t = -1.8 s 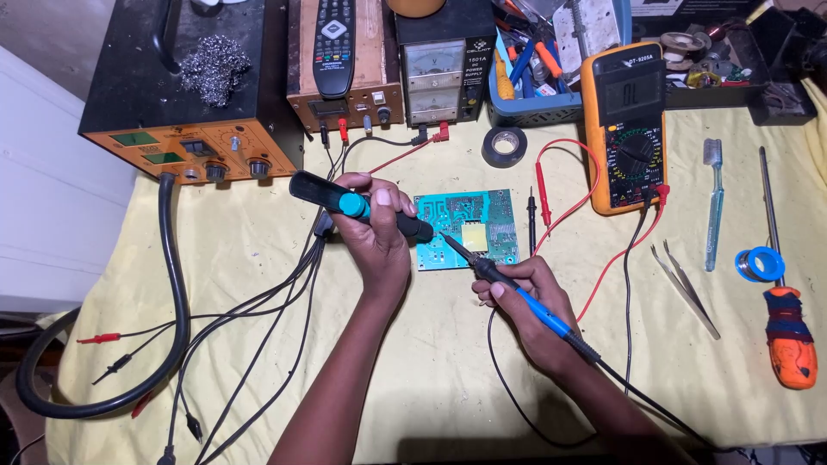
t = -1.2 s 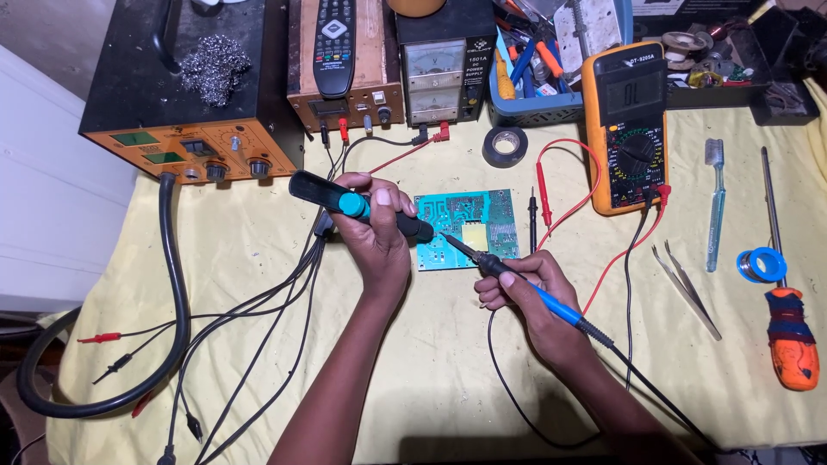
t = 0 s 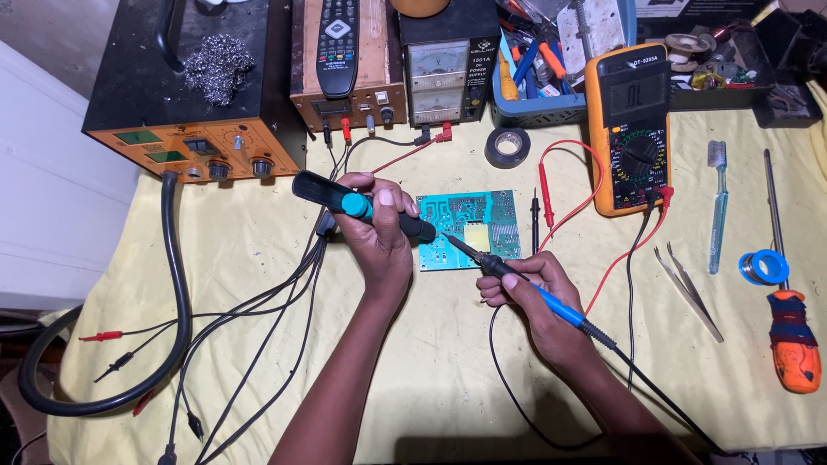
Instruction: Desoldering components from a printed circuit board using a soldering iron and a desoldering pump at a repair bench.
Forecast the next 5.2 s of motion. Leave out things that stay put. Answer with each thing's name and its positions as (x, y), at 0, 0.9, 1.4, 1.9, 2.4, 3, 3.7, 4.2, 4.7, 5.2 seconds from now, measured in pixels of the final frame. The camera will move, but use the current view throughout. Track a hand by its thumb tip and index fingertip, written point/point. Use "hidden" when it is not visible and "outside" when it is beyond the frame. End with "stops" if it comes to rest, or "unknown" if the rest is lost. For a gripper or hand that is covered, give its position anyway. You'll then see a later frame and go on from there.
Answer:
blue-handled soldering iron: (526, 287) (493, 316) (475, 326) (478, 325) (479, 324) (530, 285) (525, 280) stops
right hand: (505, 274)/(504, 264) (475, 314)/(475, 296) (464, 312)/(462, 305) (464, 306)/(465, 301) (464, 304)/(465, 298) (508, 273)/(502, 261) (496, 271)/(502, 263) (499, 269)/(504, 263) stops

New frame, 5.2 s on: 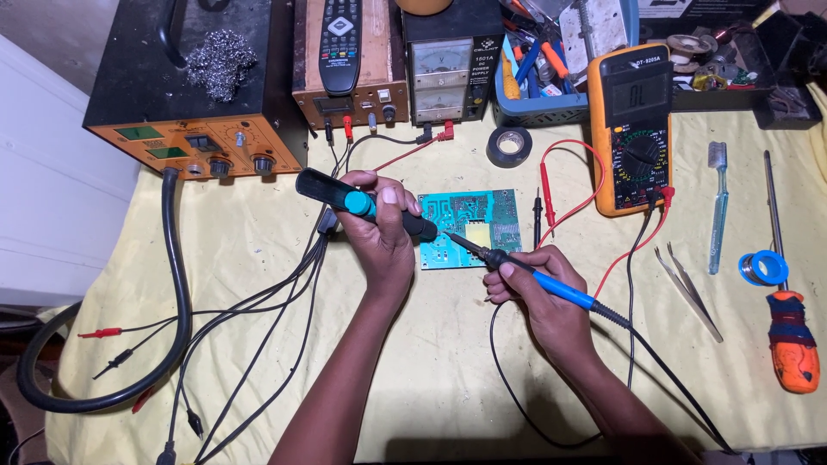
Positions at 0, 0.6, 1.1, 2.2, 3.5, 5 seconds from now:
black and teal desoldering pump: (368, 205) (369, 208) (368, 210) (345, 199) (369, 195) (290, 326)
left hand: (386, 190)/(372, 175) (385, 191)/(371, 176) (385, 193)/(372, 178) (343, 190)/(325, 171) (383, 186)/(371, 170) (275, 327)/(299, 304)
right hand: (504, 264)/(507, 262) (503, 265)/(507, 261) (503, 268)/(505, 260) (502, 268)/(507, 260) (502, 268)/(505, 260) (519, 273)/(524, 261)

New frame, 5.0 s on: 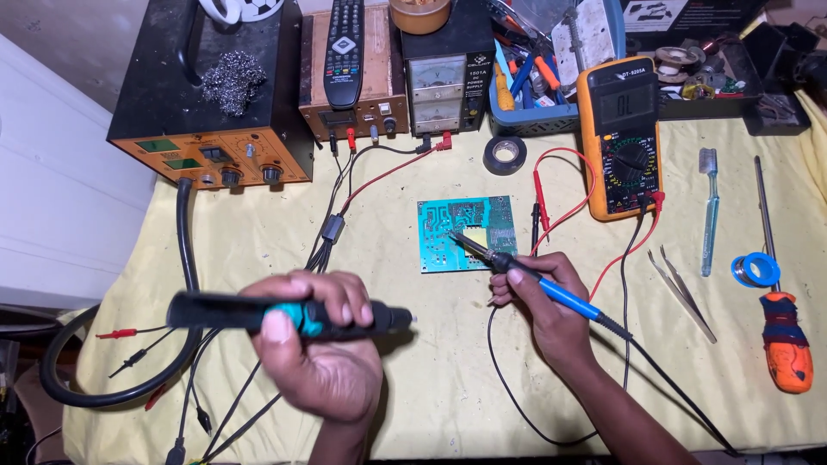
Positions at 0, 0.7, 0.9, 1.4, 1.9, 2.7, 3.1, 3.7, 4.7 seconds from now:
blue-handled soldering iron: (535, 282) (511, 277) (510, 278) (504, 284) (502, 285) (498, 289) (484, 303) (487, 300) (502, 286)
black and teal desoldering pump: (292, 316) (353, 214) (355, 214) (357, 216) stops
left hand: (279, 317)/(301, 297) (370, 192)/(350, 192) (372, 192)/(352, 193) (381, 195)/(359, 193) (383, 197)/(360, 196) (387, 205)/(368, 201) stops
right hand: (513, 275)/(517, 264) (483, 268)/(489, 256) (483, 269)/(488, 259) (478, 275)/(482, 265) (477, 277)/(483, 268) (474, 283)/(480, 272) (464, 295)/(467, 284) (466, 294)/(470, 278) (476, 282)/(483, 268)

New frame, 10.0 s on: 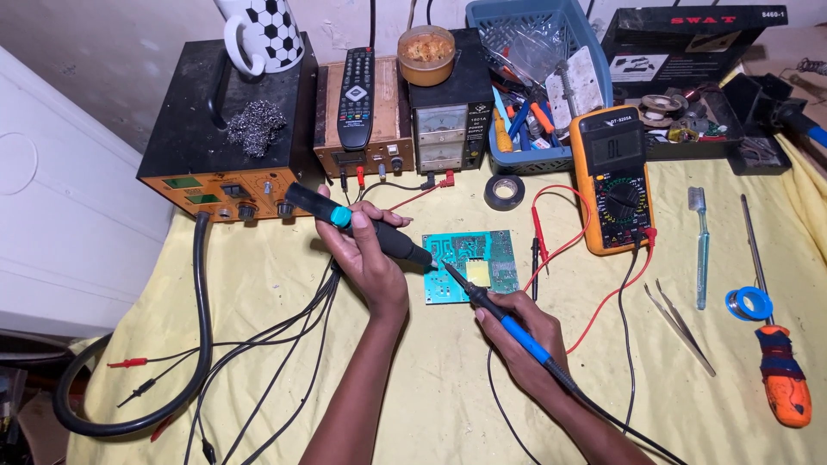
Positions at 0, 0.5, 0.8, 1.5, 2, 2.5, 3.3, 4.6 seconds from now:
blue-handled soldering iron: (504, 319) (503, 319) (504, 319) (548, 309) (548, 306) (523, 316) stops
black and teal desoldering pump: (359, 227) (373, 215) (375, 213) (398, 203) (348, 276) (361, 236) (376, 238) (376, 237)
left hand: (355, 215)/(326, 188) (381, 196)/(349, 175) (383, 194)/(355, 176) (414, 190)/(403, 183) (304, 231)/(359, 286) (383, 222)/(368, 218) (397, 226)/(383, 222) (400, 226)/(386, 223)
right hand: (480, 314)/(485, 305) (479, 315)/(486, 306) (479, 314)/(484, 305) (526, 298)/(534, 287) (528, 294)/(533, 285) (498, 307)/(502, 302) (492, 312)/(496, 306) (492, 311)/(496, 307)

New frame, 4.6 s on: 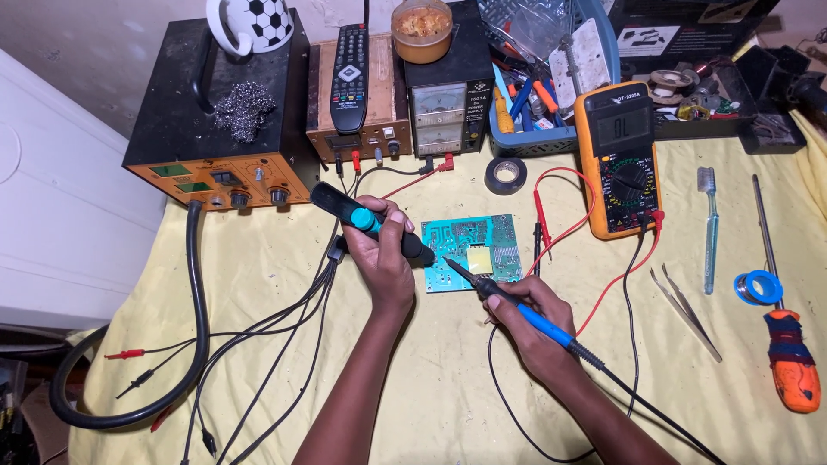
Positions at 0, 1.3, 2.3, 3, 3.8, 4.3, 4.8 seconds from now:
blue-handled soldering iron: (518, 306) (519, 306) (553, 299) (564, 297) (568, 297) (542, 316) (530, 321)
black and teal desoldering pump: (372, 225) (366, 221) (393, 211) (344, 291) (410, 223) (405, 214) (410, 214)
left hand: (396, 213)/(382, 210) (375, 212)/(365, 198) (407, 204)/(399, 200) (318, 271)/(364, 289) (433, 234)/(425, 239) (432, 224)/(428, 223) (434, 222)/(429, 223)
right hand: (492, 299)/(497, 295) (493, 298)/(498, 294) (531, 284)/(532, 280) (544, 281)/(542, 276) (549, 280)/(549, 276) (518, 308)/(527, 295) (506, 311)/(510, 297)

